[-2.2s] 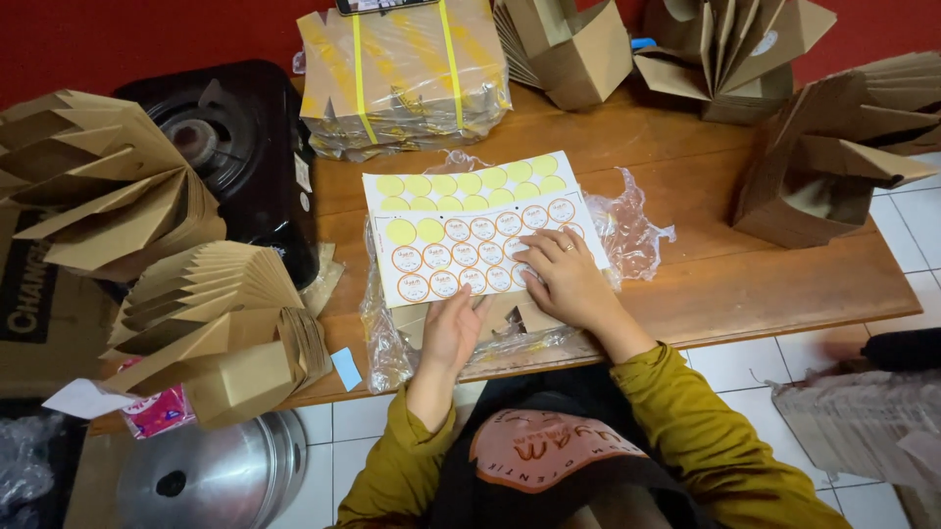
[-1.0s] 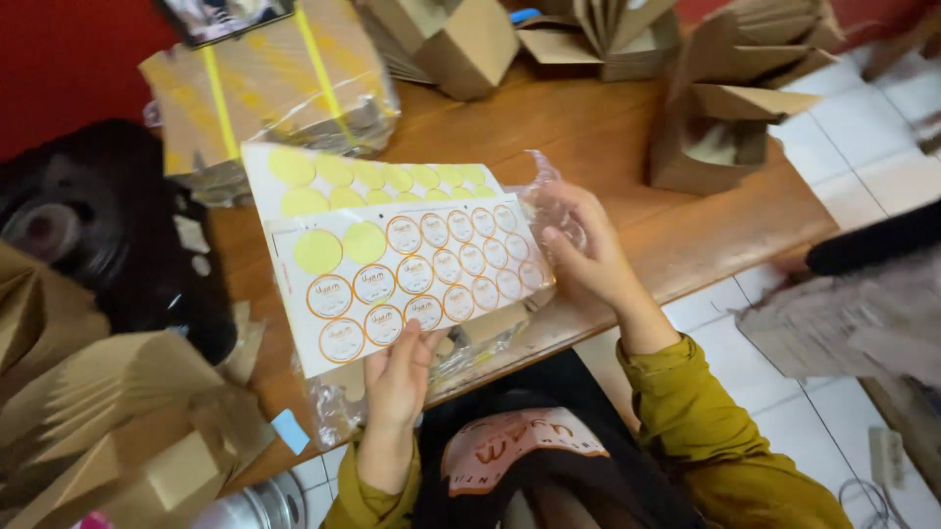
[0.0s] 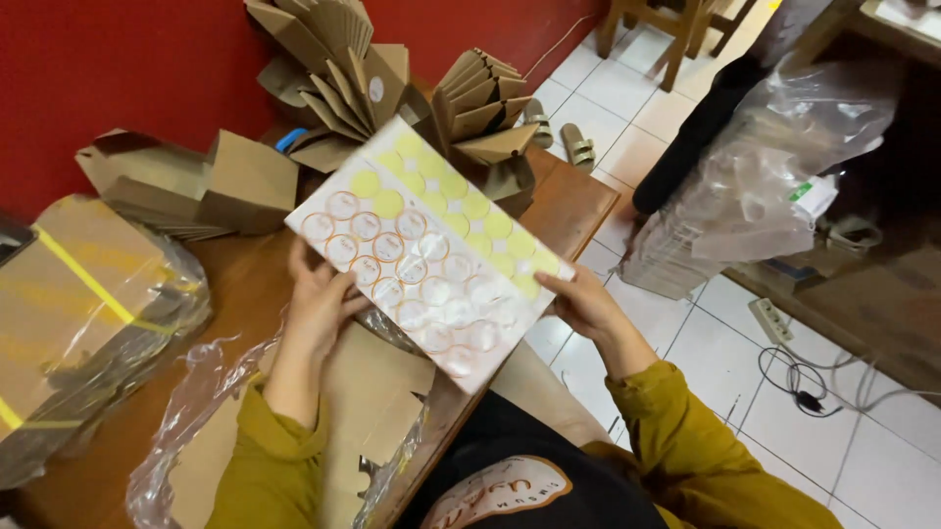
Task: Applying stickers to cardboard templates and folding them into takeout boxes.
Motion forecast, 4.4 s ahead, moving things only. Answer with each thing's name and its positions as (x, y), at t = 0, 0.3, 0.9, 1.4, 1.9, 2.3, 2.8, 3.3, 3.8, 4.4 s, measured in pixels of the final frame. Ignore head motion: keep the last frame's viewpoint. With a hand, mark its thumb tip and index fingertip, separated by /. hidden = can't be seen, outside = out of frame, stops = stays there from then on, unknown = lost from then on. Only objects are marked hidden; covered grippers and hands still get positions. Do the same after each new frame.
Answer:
sheet of round stickers: (429, 250) (446, 259) (444, 264) (448, 261) (457, 245) (463, 239) stops
tall stack of nested takeout boxes: (485, 129) (485, 129) (485, 129) (520, 108) (495, 145) stops
short stack of nested takeout boxes: (198, 184) (198, 184) (198, 184) (198, 184) (198, 184) (198, 184) (181, 177) (193, 180) (187, 186) (201, 220)
left hand: (356, 275)/(301, 239) (448, 317)/(438, 271) (458, 328)/(445, 280) (460, 323)/(444, 274) (476, 294)/(459, 250) (334, 204)/(315, 171) (274, 222)/(245, 171) (284, 189)/(203, 148) (260, 236)/(216, 179) (300, 197)/(294, 153)
right hand: (530, 272)/(527, 263) (530, 302)/(531, 305) (518, 221)/(517, 174) (547, 178)/(556, 156) (524, 218)/(535, 206) (514, 220)/(523, 186) (372, 264)/(363, 257) (301, 237)/(314, 189) (275, 250)/(293, 200) (334, 190)/(336, 153)

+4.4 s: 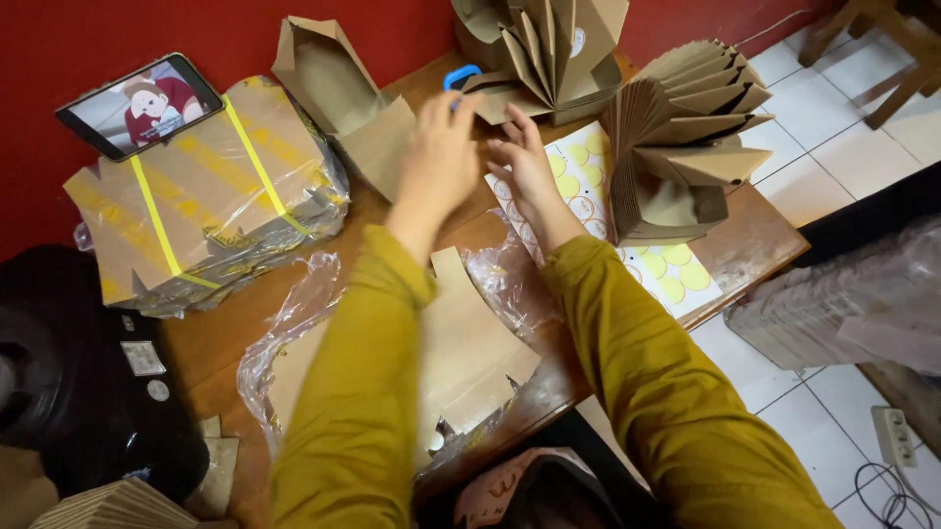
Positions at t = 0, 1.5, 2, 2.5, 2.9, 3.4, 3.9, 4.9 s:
die-cut cardboard box template: (426, 356) (373, 439) (351, 454) (343, 444) (334, 453) (351, 472) (350, 467) (370, 433)
left hand: (466, 145)/(477, 98) (346, 416)/(306, 381) (332, 453)/(280, 434) (335, 452)/(279, 434) (319, 464)/(244, 447) (297, 466)/(265, 445) (290, 458)/(270, 434) (320, 439)/(325, 431)
right hand: (494, 145)/(508, 106) (485, 342)/(484, 294) (474, 355)/(480, 303) (475, 349)/(476, 301) (499, 340)/(497, 305) (498, 327)/(496, 298) (488, 326)/(486, 309) (483, 303)/(488, 286)

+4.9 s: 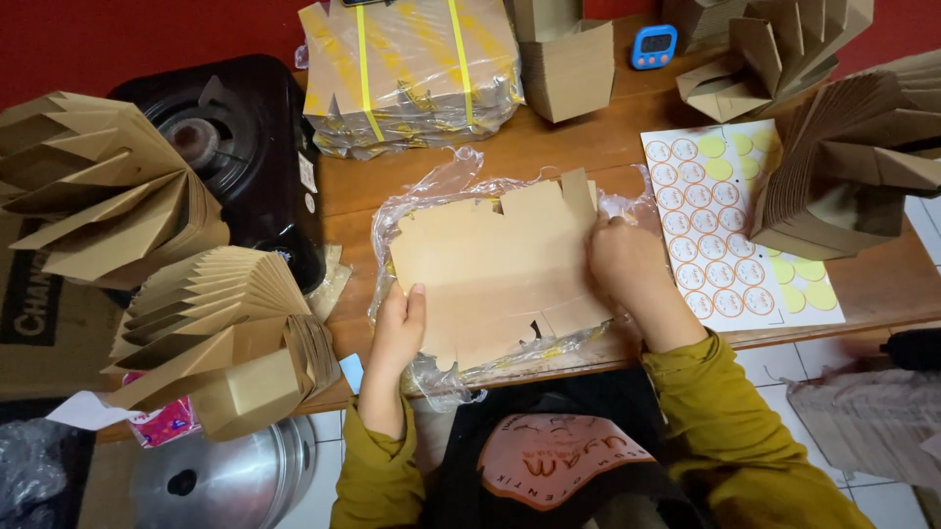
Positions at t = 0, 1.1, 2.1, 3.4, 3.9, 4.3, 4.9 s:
die-cut cardboard box template: (497, 275) (482, 270) (459, 283) (447, 286) (440, 286) (458, 272) (513, 261)
left hand: (417, 291)/(419, 291) (409, 280)/(412, 274) (424, 288)/(424, 278) (422, 297)/(431, 270) (425, 297)/(420, 267) (424, 277)/(408, 264) (432, 268)/(431, 261)
right hand: (601, 235)/(607, 226) (570, 243)/(572, 207) (455, 294)/(478, 226) (458, 295)/(453, 246) (447, 300)/(458, 243) (505, 228)/(489, 205) (492, 307)/(478, 260)

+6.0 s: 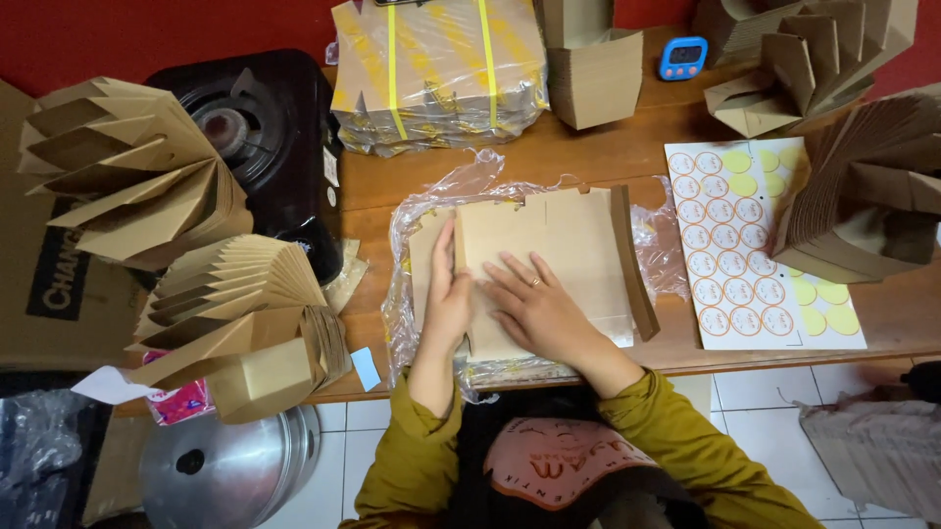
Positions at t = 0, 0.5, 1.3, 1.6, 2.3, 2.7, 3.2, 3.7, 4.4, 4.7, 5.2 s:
die-cut cardboard box template: (541, 272) (538, 269) (530, 266) (531, 268) (528, 269) (533, 269) (534, 263) (533, 261) (526, 257) (519, 257) (518, 256)
left hand: (467, 275)/(446, 220) (457, 281)/(433, 230) (462, 332)/(457, 328) (454, 333)/(447, 320) (447, 310)/(437, 302) (468, 358)/(482, 301) (476, 322)/(486, 298) (482, 321)/(483, 286) (488, 299)/(488, 295) (496, 311)/(496, 303) (498, 310)/(495, 303)
right hand: (494, 317)/(482, 287) (474, 336)/(469, 325) (467, 329)/(472, 319) (469, 324)/(470, 309) (488, 353)/(468, 298) (497, 324)/(497, 327) (504, 315)/(507, 304) (504, 317)/(511, 281) (540, 315)/(528, 301) (538, 317)/(537, 315) (539, 311)/(534, 284)

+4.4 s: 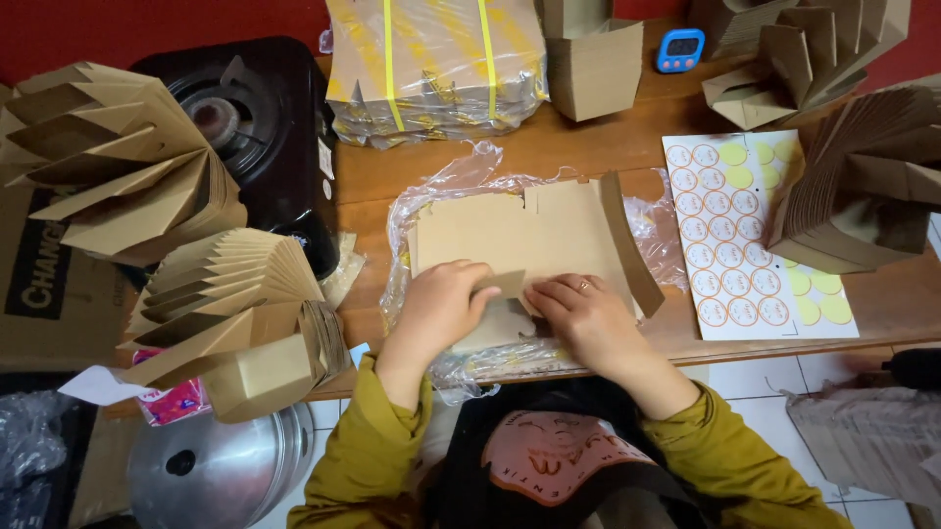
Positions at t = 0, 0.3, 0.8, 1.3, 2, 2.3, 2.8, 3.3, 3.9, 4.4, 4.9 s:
die-cut cardboard box template: (529, 253) (521, 253) (519, 251) (509, 253) (510, 255) (505, 250) (508, 251) (509, 259) (505, 256) (513, 261) (517, 268)
left hand: (491, 295)/(491, 291) (498, 307)/(498, 298) (501, 306)/(498, 299) (469, 299)/(471, 285) (538, 309)/(543, 308) (530, 307)/(533, 303) (547, 313)/(543, 292) (548, 315)/(553, 296) (548, 320)/(549, 298) (548, 326)/(558, 309) (548, 279)/(547, 243)
right hand: (544, 310)/(531, 297) (541, 313)/(540, 311) (541, 307)/(535, 279) (575, 317)/(555, 286) (568, 317)/(567, 313) (570, 309)/(561, 293) (573, 314)/(581, 261) (607, 327)/(600, 312) (599, 313)/(584, 294) (598, 231)/(607, 193) (592, 221)/(586, 207)

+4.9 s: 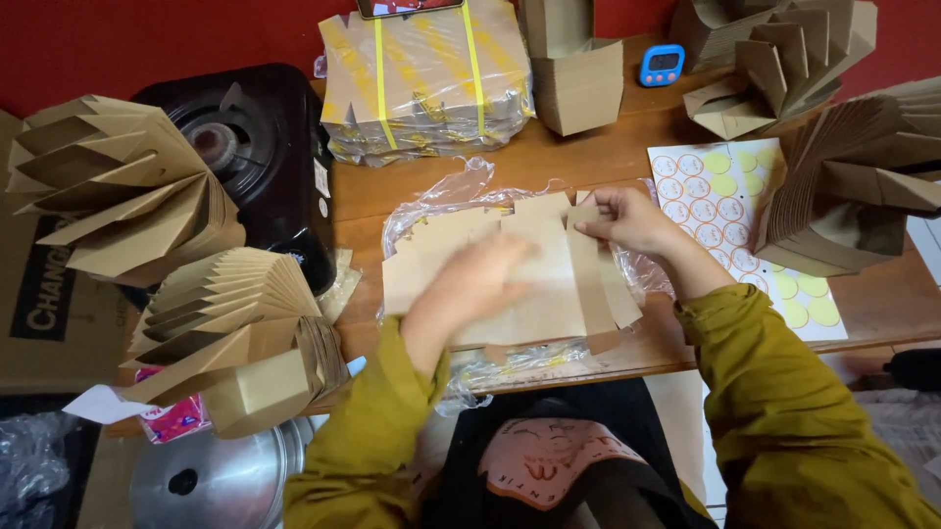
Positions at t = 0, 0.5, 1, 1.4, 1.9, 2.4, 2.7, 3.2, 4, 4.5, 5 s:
die-cut cardboard box template: (507, 279) (509, 283) (506, 283) (506, 283) (512, 285) (505, 287) (507, 287) (509, 279) (526, 291) stops
left hand: (536, 289)/(535, 254) (527, 247)/(529, 226) (527, 245)/(524, 224) (526, 246)/(525, 222) (520, 249)/(524, 222) (519, 252)/(528, 244) (507, 272)/(526, 252) (431, 243)/(380, 190) (449, 249)/(439, 228) (450, 251)/(444, 229) (453, 252)/(448, 232)
right hand: (580, 232)/(573, 218) (576, 245)/(570, 230) (582, 253)/(579, 246) (582, 272)/(579, 261) (552, 249)/(543, 218) (548, 261)/(546, 248) (542, 268)/(539, 247) (565, 254)/(563, 233) (530, 253)/(530, 242) (531, 266)/(527, 260) (503, 260)/(508, 220)

